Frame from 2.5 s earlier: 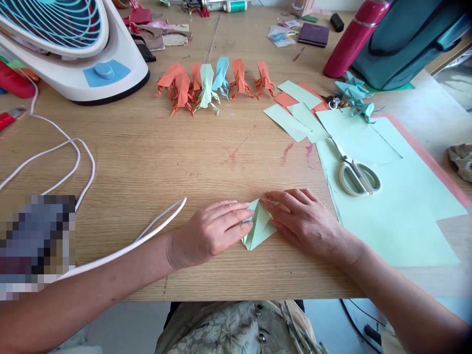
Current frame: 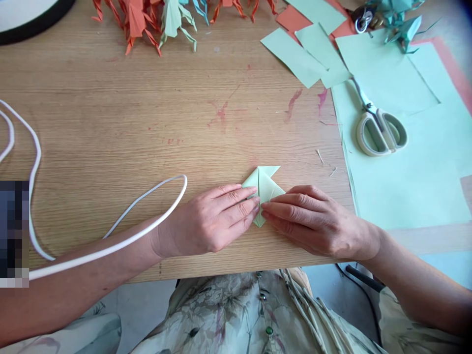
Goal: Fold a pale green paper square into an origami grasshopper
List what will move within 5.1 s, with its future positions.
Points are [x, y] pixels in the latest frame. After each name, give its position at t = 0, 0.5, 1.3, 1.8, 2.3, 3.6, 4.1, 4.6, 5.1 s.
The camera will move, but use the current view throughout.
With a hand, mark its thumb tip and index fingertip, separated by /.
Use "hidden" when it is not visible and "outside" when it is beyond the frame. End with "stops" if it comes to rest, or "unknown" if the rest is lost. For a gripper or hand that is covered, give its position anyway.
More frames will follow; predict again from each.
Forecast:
folded pale green origami paper: [263, 193] [263, 192] [259, 192] [260, 191] [262, 192] [262, 191] [263, 192] [262, 200] [261, 203]
left hand: [245, 219]/[258, 217] [246, 219]/[258, 216] [238, 192]/[257, 185] [241, 189]/[253, 185] [241, 194]/[254, 187] [244, 204]/[257, 194] stops
right hand: [284, 227]/[269, 226] [277, 236]/[261, 226] [275, 240]/[259, 225] [275, 238]/[259, 225] [275, 239]/[261, 227] [275, 239]/[261, 227] [277, 242]/[262, 229] [271, 171]/[255, 172] [268, 190]/[253, 178]

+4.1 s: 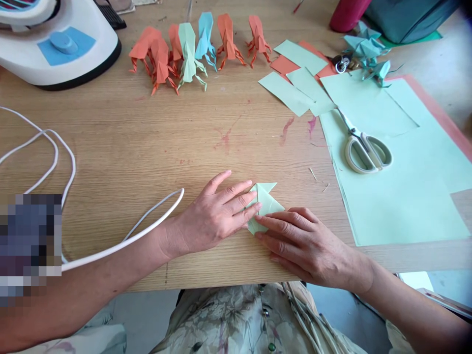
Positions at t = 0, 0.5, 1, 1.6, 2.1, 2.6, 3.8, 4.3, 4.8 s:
folded pale green origami paper: [263, 206] [261, 213] [260, 216] [258, 216] [258, 216] [256, 216] [255, 216] stops
left hand: [247, 221]/[260, 209] [247, 222]/[260, 209] [245, 219]/[260, 209] [243, 220]/[255, 207] [238, 219]/[254, 213] [237, 220]/[252, 213] [237, 223]/[251, 212] [235, 223]/[249, 212] [229, 225]/[246, 209]
right hand: [276, 254]/[261, 241] [268, 187]/[254, 188] [267, 204]/[253, 193] [265, 207]/[254, 199] [261, 210]/[253, 198] [260, 210]/[252, 200] [261, 209]/[249, 193] [261, 209]/[250, 194] [253, 213]/[249, 193]

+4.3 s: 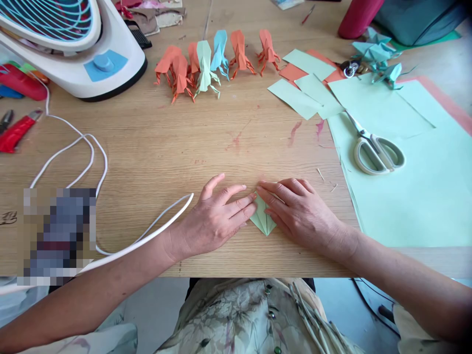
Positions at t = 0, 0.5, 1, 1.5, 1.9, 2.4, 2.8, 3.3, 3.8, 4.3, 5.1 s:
folded pale green origami paper: [262, 212] [259, 211] [260, 211] [259, 212] [258, 210] [264, 208] [270, 206] [275, 206] [273, 213] [276, 207] [277, 195]
left hand: [244, 218]/[257, 209] [238, 220]/[254, 205] [240, 215]/[254, 202] [234, 221]/[252, 203] [233, 232]/[248, 205] [250, 202]/[247, 195] [260, 198]/[258, 193] [269, 189]/[266, 194] [275, 193]/[269, 198] [275, 187]/[269, 196] [269, 177]/[260, 187]
right hand: [269, 206]/[258, 192] [261, 210]/[257, 191] [261, 210]/[256, 190] [261, 210]/[257, 190] [261, 210]/[258, 191] [263, 209]/[259, 186] [271, 201]/[270, 182] [282, 190]/[286, 196] [277, 191]/[286, 204] [282, 185]/[295, 201] [292, 172]/[302, 189]

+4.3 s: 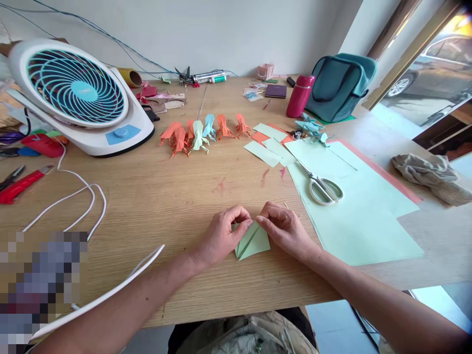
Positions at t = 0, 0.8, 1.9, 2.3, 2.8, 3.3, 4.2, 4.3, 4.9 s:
folded pale green origami paper: [253, 238] [254, 227] [257, 226] [255, 216] [257, 212] [256, 211] [252, 220] [253, 220] [245, 220]
left hand: [252, 221]/[247, 228] [246, 213]/[240, 222] [257, 240]/[260, 227] [254, 230]/[254, 214] [257, 234]/[247, 236] [259, 234]/[249, 237] [241, 233]/[242, 234] [243, 233]/[244, 230] [249, 224]/[246, 222]
right hand: [255, 219]/[267, 232] [261, 208]/[272, 221] [265, 205]/[269, 216] [258, 217]/[261, 222] [261, 210]/[266, 222] [255, 217]/[262, 227] [266, 205]/[265, 212] [266, 205]/[266, 215] [257, 216]/[262, 225]

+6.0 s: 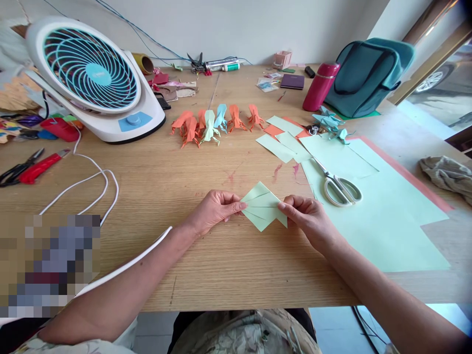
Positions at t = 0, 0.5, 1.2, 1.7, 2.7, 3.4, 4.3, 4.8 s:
folded pale green origami paper: [262, 206] [257, 200] [255, 216] [257, 216] [254, 212] stops
left hand: [253, 208]/[244, 213] [246, 201]/[237, 208] [244, 212]/[236, 224] [247, 227]/[251, 231] [243, 218]/[246, 220] [244, 216]/[246, 218] [237, 212]/[242, 217] [233, 213]/[239, 220]
right hand: [278, 204]/[288, 218] [280, 210]/[278, 192] [270, 227]/[262, 229] [266, 230]/[263, 231] [261, 223]/[262, 224] [261, 221]/[260, 222] [261, 221]/[257, 225] [262, 223]/[248, 222]

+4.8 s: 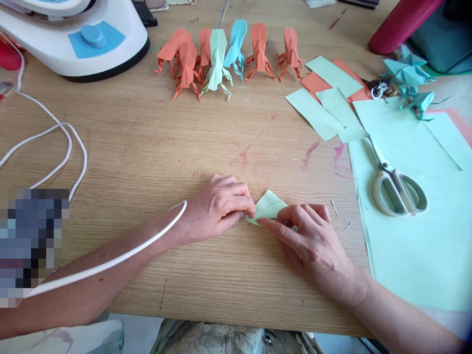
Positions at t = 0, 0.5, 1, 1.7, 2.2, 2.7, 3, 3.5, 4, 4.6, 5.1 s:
folded pale green origami paper: [270, 209] [270, 209] [270, 210] [273, 211] [272, 210] [273, 211] [273, 212] [273, 213] [276, 212] [274, 231] [277, 233]
left hand: [243, 207]/[250, 218] [247, 212]/[249, 219] [250, 218]/[249, 219] [252, 219]/[250, 219] [250, 216]/[250, 217] [245, 251]/[264, 229] [243, 256]/[264, 230] [249, 272]/[266, 230] [262, 273]/[284, 229] [264, 234]/[286, 229] [274, 234]/[280, 219]
right hand: [282, 227]/[262, 223] [286, 232]/[266, 231] [285, 235]/[259, 226] [293, 240]/[267, 232] [292, 241]/[264, 233] [306, 245]/[283, 238] [311, 251]/[285, 239] [307, 256]/[282, 243] [309, 251]/[288, 238] [318, 243]/[295, 231] [296, 243]/[284, 225]

